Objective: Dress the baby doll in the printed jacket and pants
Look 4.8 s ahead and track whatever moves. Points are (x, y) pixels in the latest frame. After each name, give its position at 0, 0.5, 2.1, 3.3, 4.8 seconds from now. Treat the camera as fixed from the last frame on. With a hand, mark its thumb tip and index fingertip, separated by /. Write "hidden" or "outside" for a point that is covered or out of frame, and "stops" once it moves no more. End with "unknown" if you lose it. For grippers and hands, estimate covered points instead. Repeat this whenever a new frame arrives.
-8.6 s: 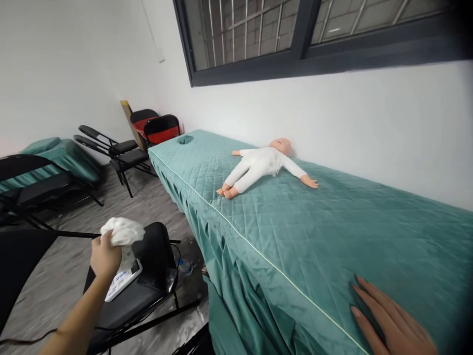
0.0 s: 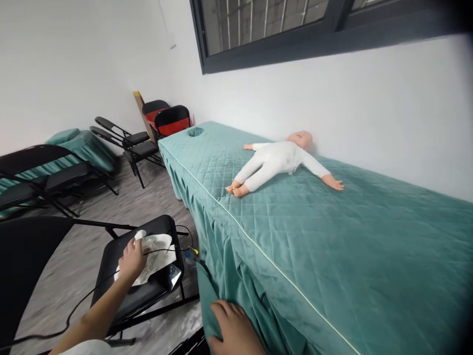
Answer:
plain white garment: (152, 256) (142, 262) hidden hidden hidden
printed baby jacket: hidden hidden hidden (405, 308) (418, 286)
printed baby pants: hidden hidden outside (416, 241) hidden
left hand: (145, 247)/(140, 240) (186, 275)/(187, 279) (249, 242)/(246, 233) (404, 251)/(394, 247) (365, 230)/(369, 230)
right hand: (211, 340)/(207, 312) (231, 347)/(220, 325) outside (394, 264)/(430, 249) unknown

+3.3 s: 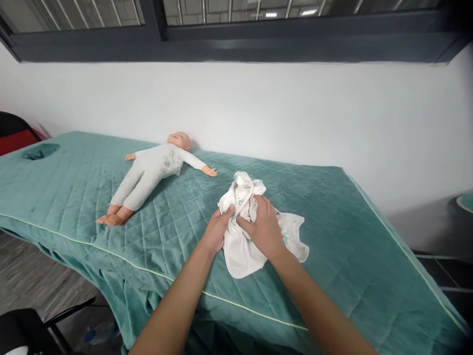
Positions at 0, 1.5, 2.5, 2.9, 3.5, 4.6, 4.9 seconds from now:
printed baby jacket: (250, 242) (250, 223) (253, 227) (252, 227) (251, 226) (295, 215) (287, 203)
printed baby pants: (244, 194) hidden (391, 270) (398, 271) (375, 265) (399, 280) (399, 280)
left hand: (238, 206)/(239, 203) (223, 200)/(228, 197) (225, 202)/(230, 199) (223, 193)/(221, 192) (225, 198)/(222, 198) (255, 162)/(273, 152) (216, 161)/(229, 150)

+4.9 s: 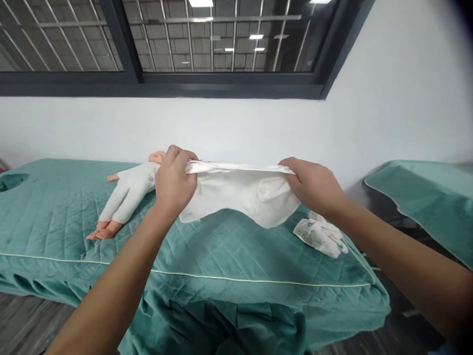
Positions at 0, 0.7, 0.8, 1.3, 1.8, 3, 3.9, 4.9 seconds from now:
printed baby jacket: (238, 190) (228, 230) (227, 229) (226, 226) (228, 212) (230, 210) (222, 207) (232, 203)
left hand: (189, 168)/(196, 161) (213, 208)/(214, 201) (217, 211)/(217, 206) (210, 205)/(202, 196) (211, 192)/(201, 183) (218, 189)/(209, 185) (206, 205)/(206, 197) (220, 221)/(223, 218)
right hand: (290, 173)/(277, 169) (237, 213)/(233, 202) (229, 218)/(232, 206) (237, 208)/(246, 203) (240, 192)/(249, 186) (237, 190)/(246, 190) (224, 199)/(230, 191) (209, 187)/(216, 180)

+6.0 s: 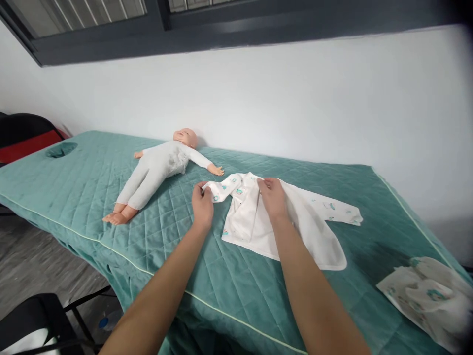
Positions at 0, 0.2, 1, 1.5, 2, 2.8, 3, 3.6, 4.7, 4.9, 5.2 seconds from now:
printed baby jacket: (277, 217) (278, 215) (274, 218) (270, 217) (257, 213) (263, 214) (262, 214) (262, 216) stops
left hand: (209, 187)/(210, 184) (198, 177)/(198, 173) (246, 218)/(244, 214) (223, 218)/(231, 211) (200, 216)/(204, 212) (230, 223)/(235, 222) (229, 224)/(235, 223) (224, 219)/(227, 220) (275, 217)/(275, 212) (289, 225)/(297, 221) (298, 221)/(305, 217)
right hand: (258, 182)/(261, 179) (248, 189)/(256, 178) (251, 187)/(254, 180) (255, 181)/(256, 185) (224, 174)/(225, 179) (231, 182)/(233, 173) (230, 182)/(229, 179) (242, 184)/(234, 177) (332, 205)/(350, 207) (341, 208)/(349, 209) (357, 201)/(359, 198)

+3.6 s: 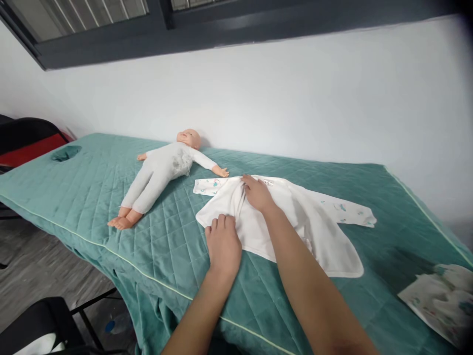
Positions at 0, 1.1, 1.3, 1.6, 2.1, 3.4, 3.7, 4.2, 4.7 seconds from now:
left hand: (230, 223)/(233, 223) (284, 221)/(283, 214) (298, 229)/(307, 224) (308, 225)/(315, 220) (293, 211)/(293, 199) (315, 279)/(321, 263) (315, 270)/(316, 269) (329, 278)/(324, 270) (336, 286)/(329, 283)
right hand: (248, 186)/(239, 179) (342, 207)/(361, 208) (352, 210)/(361, 210) (370, 202)/(372, 199) (312, 209)/(322, 216) (295, 219)/(300, 214) (293, 225)/(296, 217) (325, 213)/(329, 210) (330, 205)/(327, 198)

